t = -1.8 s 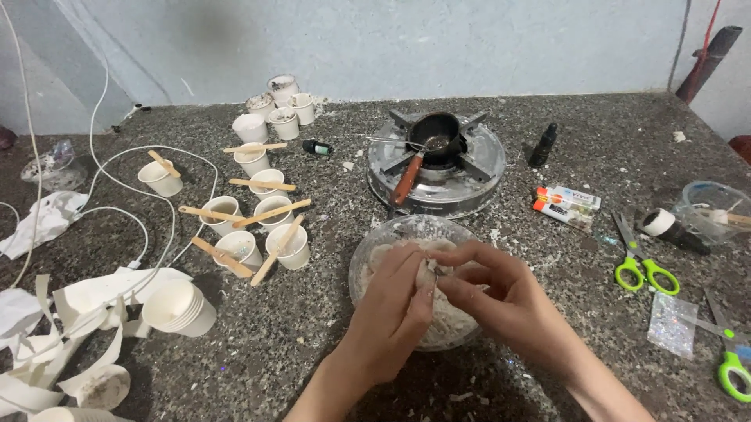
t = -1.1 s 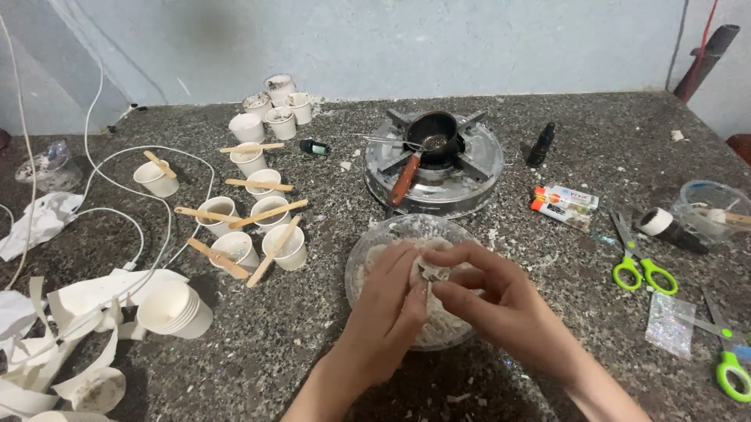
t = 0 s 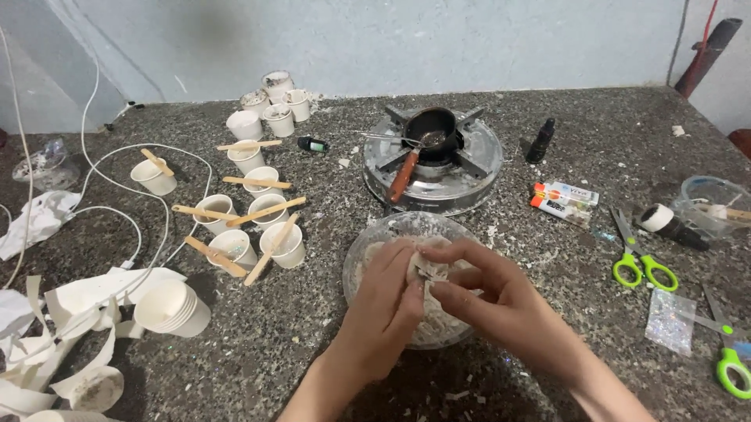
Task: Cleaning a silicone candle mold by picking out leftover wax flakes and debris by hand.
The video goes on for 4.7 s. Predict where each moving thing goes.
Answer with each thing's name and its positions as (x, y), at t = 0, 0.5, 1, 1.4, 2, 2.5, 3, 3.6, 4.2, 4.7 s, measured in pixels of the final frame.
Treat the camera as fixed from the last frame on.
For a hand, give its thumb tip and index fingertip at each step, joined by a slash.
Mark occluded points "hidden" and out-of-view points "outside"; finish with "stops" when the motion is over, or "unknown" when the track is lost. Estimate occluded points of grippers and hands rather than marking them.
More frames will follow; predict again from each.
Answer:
small white wax piece: (415, 267) (419, 269) (416, 267) (415, 269) (405, 256) (405, 262) (409, 266) (412, 270) (414, 273) (408, 268)
small metal blade: (424, 274) (431, 275) (422, 281) (422, 269) (434, 255) (421, 276) (415, 281) (415, 283) (422, 270) (414, 283)
left hand: (419, 274)/(442, 258) (422, 272)/(445, 250) (417, 276)/(439, 269) (417, 274)/(440, 240) (402, 272)/(402, 286) (408, 268)/(429, 264) (410, 274)/(423, 282) (413, 277)/(425, 285) (419, 275)/(426, 285) (408, 273)/(413, 294)
right hand: (435, 289)/(419, 264) (440, 283)/(426, 264) (436, 288)/(420, 266) (430, 282)/(418, 269) (448, 269)/(434, 242) (430, 292)/(426, 286) (430, 293)/(435, 309) (431, 295)/(432, 309) (436, 279)/(442, 294) (428, 296)/(433, 306)

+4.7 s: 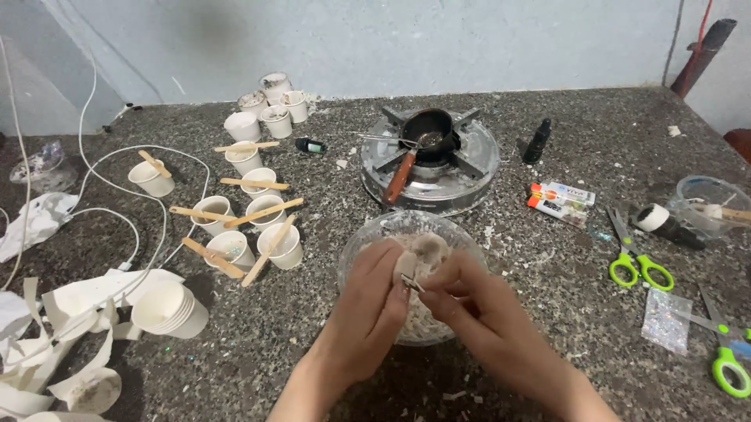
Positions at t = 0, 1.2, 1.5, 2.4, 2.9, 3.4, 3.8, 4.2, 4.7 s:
small white wax piece: (405, 267) (413, 275) (411, 277) (406, 273) (415, 277) (423, 288) (406, 270) (408, 275) (409, 286)
small metal blade: (411, 282) (417, 277) (418, 276) (412, 288) (418, 275) (439, 257) (410, 290) (410, 291) (416, 280)
left hand: (405, 272)/(410, 293) (413, 282)/(420, 288) (412, 280)/(428, 282) (406, 284)/(412, 294) (415, 287)/(419, 292) (424, 298)/(439, 286) (405, 280)/(412, 291) (407, 286)/(423, 286) (411, 294)/(421, 273)
right hand: (424, 295)/(430, 305) (431, 289)/(438, 302) (432, 285)/(446, 300) (430, 300)/(434, 307) (431, 288)/(441, 302) (446, 267)/(456, 281) (425, 301)/(431, 310) (426, 302)/(434, 315) (431, 292)/(439, 306)

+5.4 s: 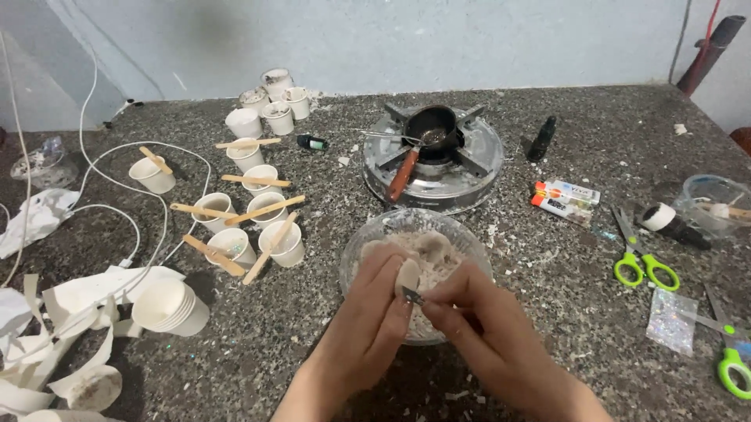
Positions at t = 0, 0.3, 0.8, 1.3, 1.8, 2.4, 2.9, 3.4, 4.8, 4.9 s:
small metal blade: (412, 295) (412, 297) (414, 287) (418, 275) (409, 292) (413, 285) (420, 266) (408, 292) (411, 287) (413, 283)
left hand: (408, 285)/(417, 297) (411, 285)/(414, 300) (414, 294)/(418, 291) (416, 288)/(429, 284) (406, 281)/(414, 298) (413, 287)/(419, 299) (416, 289)/(422, 297) (406, 280)/(419, 293) (411, 287)/(419, 300) (413, 287)/(416, 304)
right hand: (430, 307)/(436, 317) (432, 308)/(437, 316) (431, 301)/(436, 309) (433, 288)/(441, 301) (424, 303)/(429, 315) (430, 296)/(431, 307) (433, 283)/(437, 291) (423, 302)/(428, 315) (428, 298)/(428, 310) (429, 292)/(433, 308)

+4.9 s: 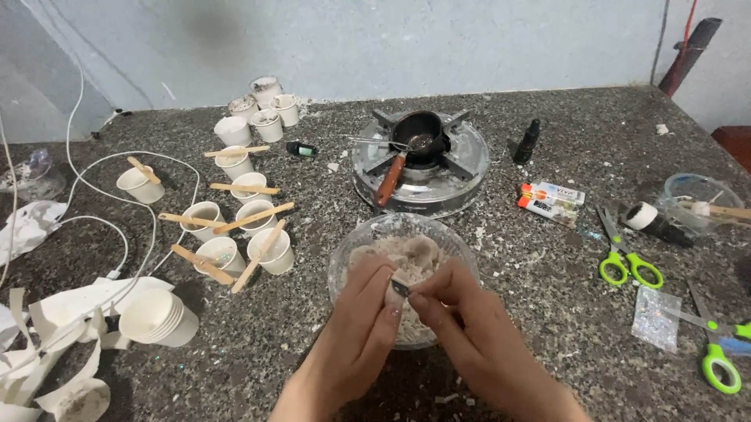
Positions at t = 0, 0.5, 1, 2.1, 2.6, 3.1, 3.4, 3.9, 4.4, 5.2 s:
small white wax piece: (397, 285) (403, 296) (391, 282) (395, 290) (389, 283) (390, 285) (407, 307) (388, 284) (390, 287) (402, 301)
small metal blade: (401, 288) (432, 259) (395, 299) (401, 281) (397, 298) (393, 299) (429, 267) (396, 301) (395, 303) (423, 264)
left hand: (399, 293)/(403, 309) (401, 305)/(407, 321) (390, 290)/(400, 305) (396, 297)/(403, 304) (388, 290)/(398, 304) (390, 294)/(400, 305) (408, 313)/(414, 328) (387, 291)/(397, 304) (390, 294)/(398, 307) (402, 314)/(409, 303)
right hand: (417, 297)/(422, 312) (443, 273)/(444, 283) (412, 310)/(412, 320) (414, 292)/(419, 304) (411, 307)/(415, 317) (410, 307)/(412, 319) (436, 280)/(437, 286) (414, 312)/(417, 320) (412, 311)/(417, 322) (433, 276)/(437, 285)

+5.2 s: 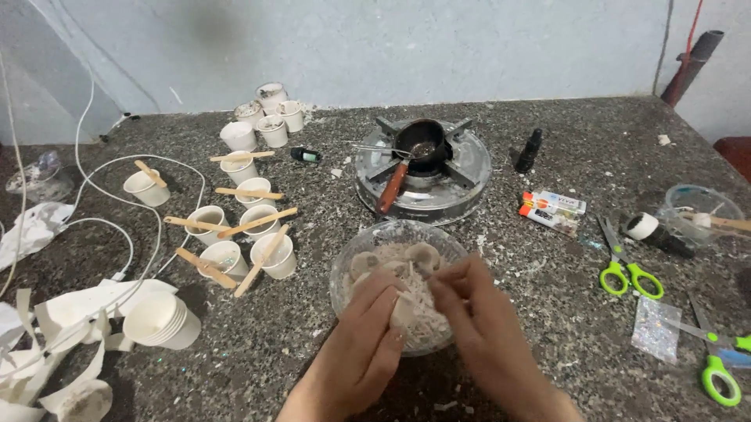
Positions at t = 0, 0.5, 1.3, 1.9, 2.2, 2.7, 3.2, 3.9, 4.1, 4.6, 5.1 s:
small white wax piece: (402, 309) (388, 296) (388, 297) (388, 298) (390, 299) (404, 322) (386, 291) (391, 298) (392, 299) (394, 304) (394, 307)
small metal blade: (424, 272) (391, 315) (392, 317) (394, 318) (393, 316) (428, 273) (396, 310) (394, 313) (393, 312) (396, 305) (399, 299)
left hand: (402, 322)/(410, 311) (386, 303)/(395, 318) (386, 303)/(398, 320) (383, 310)/(401, 310) (386, 313)/(407, 300) (403, 329)/(417, 334) (383, 299)/(398, 314) (386, 311)/(406, 309) (389, 311)/(409, 298) (386, 331)/(385, 282) (389, 323)/(395, 281)
right hand: (433, 284)/(438, 294) (409, 323)/(413, 331) (408, 322)/(409, 333) (410, 324)/(415, 336) (409, 324)/(414, 334) (437, 287)/(438, 295) (413, 319)/(416, 331) (409, 321)/(411, 333) (408, 320)/(413, 332) (411, 315)/(418, 327) (414, 309)/(423, 323)

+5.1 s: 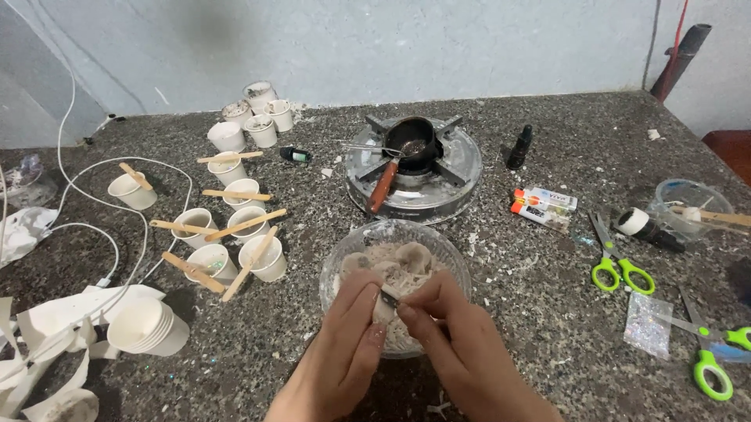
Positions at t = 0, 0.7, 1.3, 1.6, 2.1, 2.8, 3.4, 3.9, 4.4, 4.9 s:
small white wax piece: (384, 307) (377, 301) (374, 301) (374, 301) (377, 302) (380, 310) (374, 302) (378, 304) (379, 313) (365, 280)
small metal blade: (390, 299) (377, 322) (377, 322) (377, 322) (378, 315) (386, 299) (379, 322) (380, 318) (392, 295) (407, 280)
left hand: (379, 324)/(385, 280) (364, 331)/(376, 281) (362, 322)/(387, 291) (365, 328)/(381, 284) (367, 337)/(375, 287) (375, 334)/(376, 282) (371, 313)/(390, 317) (368, 326)/(386, 292) (381, 317)/(399, 324) (374, 289)/(404, 258)
right hand: (405, 308)/(414, 322) (394, 330)/(398, 337) (395, 329)/(397, 335) (395, 329)/(397, 335) (398, 323)/(401, 332) (401, 308)/(404, 320) (396, 329)/(398, 337) (398, 324)/(402, 336) (401, 311)/(404, 322) (420, 294)/(423, 302)

